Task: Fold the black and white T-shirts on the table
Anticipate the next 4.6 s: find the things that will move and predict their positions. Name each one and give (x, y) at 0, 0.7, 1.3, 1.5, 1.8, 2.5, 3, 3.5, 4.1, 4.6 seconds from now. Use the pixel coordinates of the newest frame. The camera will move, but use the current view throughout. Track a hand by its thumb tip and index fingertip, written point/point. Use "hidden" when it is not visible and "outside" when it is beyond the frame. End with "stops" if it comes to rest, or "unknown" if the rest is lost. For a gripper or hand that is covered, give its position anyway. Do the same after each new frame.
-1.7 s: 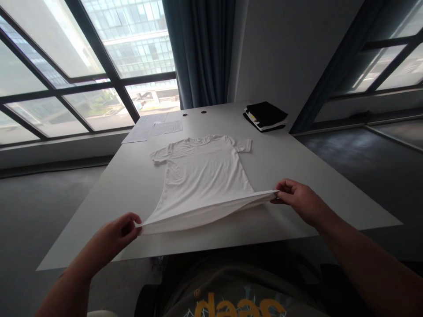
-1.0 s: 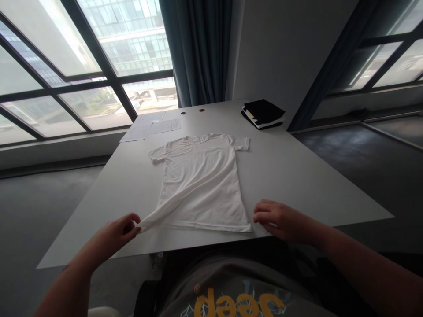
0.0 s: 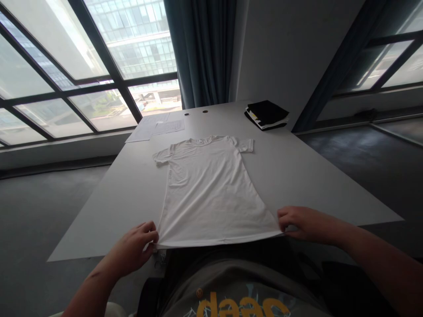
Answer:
left hand: (151, 244)/(154, 248) (186, 168)/(184, 161) (174, 156)/(169, 152) (173, 154)/(168, 150) (173, 155)/(169, 151) (156, 158)/(154, 162) (159, 156)/(155, 156) unknown
right hand: (286, 231)/(287, 237) (229, 164)/(229, 157) (242, 144)/(243, 141) (241, 142)/(243, 138) (244, 142)/(245, 138) (245, 144)/(247, 141) (246, 143)/(249, 141) (245, 137)/(248, 132) (243, 138)/(241, 135) (245, 139)/(244, 132)

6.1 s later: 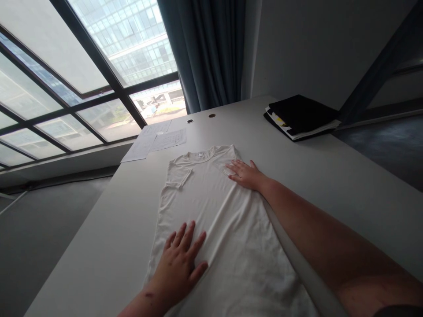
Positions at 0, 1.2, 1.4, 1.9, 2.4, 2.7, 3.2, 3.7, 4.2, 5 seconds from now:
left hand: (200, 255)/(204, 231) (187, 161)/(183, 155) (187, 161)/(183, 155) (177, 179)/(179, 176) (179, 193)/(181, 180) (176, 189)/(178, 184) (176, 178)/(178, 179) (181, 165)/(178, 161) (186, 166)/(188, 164) (180, 164)/(176, 158)
right hand: (229, 174)/(226, 164) (222, 174)/(219, 160) (219, 187)/(215, 174) (222, 188)/(217, 176) (222, 194)/(215, 183) (226, 181)/(220, 176) (230, 174)/(228, 174) (230, 176)/(227, 177) (229, 178)/(224, 176) (226, 178)/(222, 166)

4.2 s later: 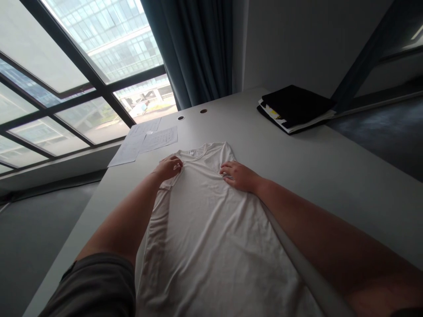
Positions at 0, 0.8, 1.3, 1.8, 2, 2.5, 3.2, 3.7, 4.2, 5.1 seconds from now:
white T-shirt: (207, 218) (207, 219) (208, 227) (204, 235) (205, 239) (201, 247) (197, 226) (192, 237) (215, 229) (213, 225)
left hand: (179, 167)/(181, 165) (173, 165)/(168, 159) (174, 210)/(173, 193) (153, 307)/(151, 275) (149, 312)/(144, 280) outside outside/(133, 309) outside outside/(194, 308) (253, 313)/(255, 286)
right hand: (225, 178)/(220, 175) (222, 177)/(217, 165) (232, 194)/(222, 178) (250, 291)/(233, 261) (253, 295)/(235, 264) (177, 197)/(180, 196) (159, 167)/(160, 164) (160, 150)/(167, 153) (190, 160)/(191, 154) unknown

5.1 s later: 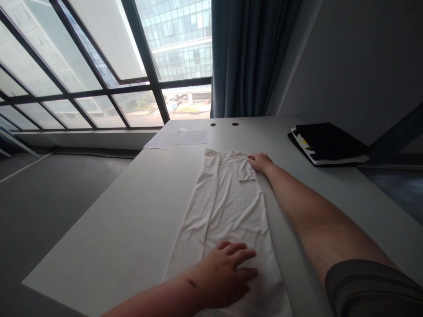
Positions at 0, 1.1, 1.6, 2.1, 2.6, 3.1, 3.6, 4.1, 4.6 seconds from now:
white T-shirt: (228, 217) (226, 222) (217, 222) (218, 219) (214, 219) (211, 221) stops
left hand: (250, 291)/(256, 275) outside/(280, 313) outside/(208, 309) (217, 303)/(208, 295) (212, 314)/(209, 306) (200, 314)/(208, 312) (196, 308)/(196, 299) (182, 289)/(192, 284) (168, 274)/(182, 273)

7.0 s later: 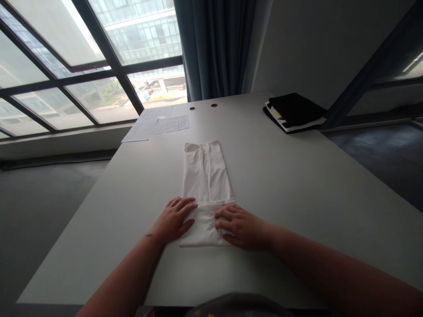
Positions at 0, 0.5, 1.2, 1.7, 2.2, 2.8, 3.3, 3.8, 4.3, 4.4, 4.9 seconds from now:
white T-shirt: (208, 195) (210, 208) (210, 207) (211, 213) (212, 212) (212, 214) (212, 213) (209, 213) (209, 212) (210, 210) (217, 224)
left hand: (192, 221)/(198, 209) (186, 168)/(187, 162) (186, 153)/(184, 148) (186, 189)/(186, 182) (188, 191)/(191, 189) (196, 179)/(199, 169) (196, 180)/(197, 170) (193, 266)/(195, 252) (181, 245)/(192, 230) (182, 241)/(192, 229) (180, 245)/(187, 240)
right hand: (224, 237)/(216, 230) (218, 172)/(215, 166) (216, 148)/(211, 145) (229, 180)/(220, 176) (232, 182)/(227, 183) (214, 177)/(208, 166) (215, 178)/(210, 168) (240, 262)/(229, 253) (242, 240)/(232, 237) (243, 238)/(234, 234) (253, 235)/(251, 240)

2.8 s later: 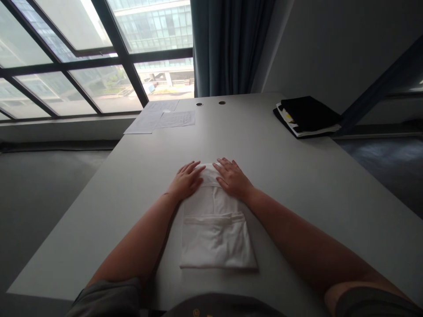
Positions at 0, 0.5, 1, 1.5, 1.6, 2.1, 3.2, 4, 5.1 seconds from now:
white T-shirt: (214, 217) (214, 215) (212, 217) (212, 215) (213, 213) (222, 231) (218, 207) (219, 197) (219, 200)
left hand: (200, 179)/(204, 168) (200, 180)/(201, 169) (193, 271)/(196, 257) (180, 247)/(193, 232) (182, 244)/(193, 231) (181, 250)/(188, 244) (192, 185)/(198, 184) (200, 190)/(195, 175) (199, 184)/(192, 180)
right hand: (218, 178)/(213, 166) (219, 180)/(215, 168) (243, 271)/(232, 261) (247, 249)/(236, 244) (247, 247)/(237, 242) (262, 248)/(258, 250) (240, 188)/(230, 180) (234, 187)/(238, 173) (238, 190)/(241, 171)

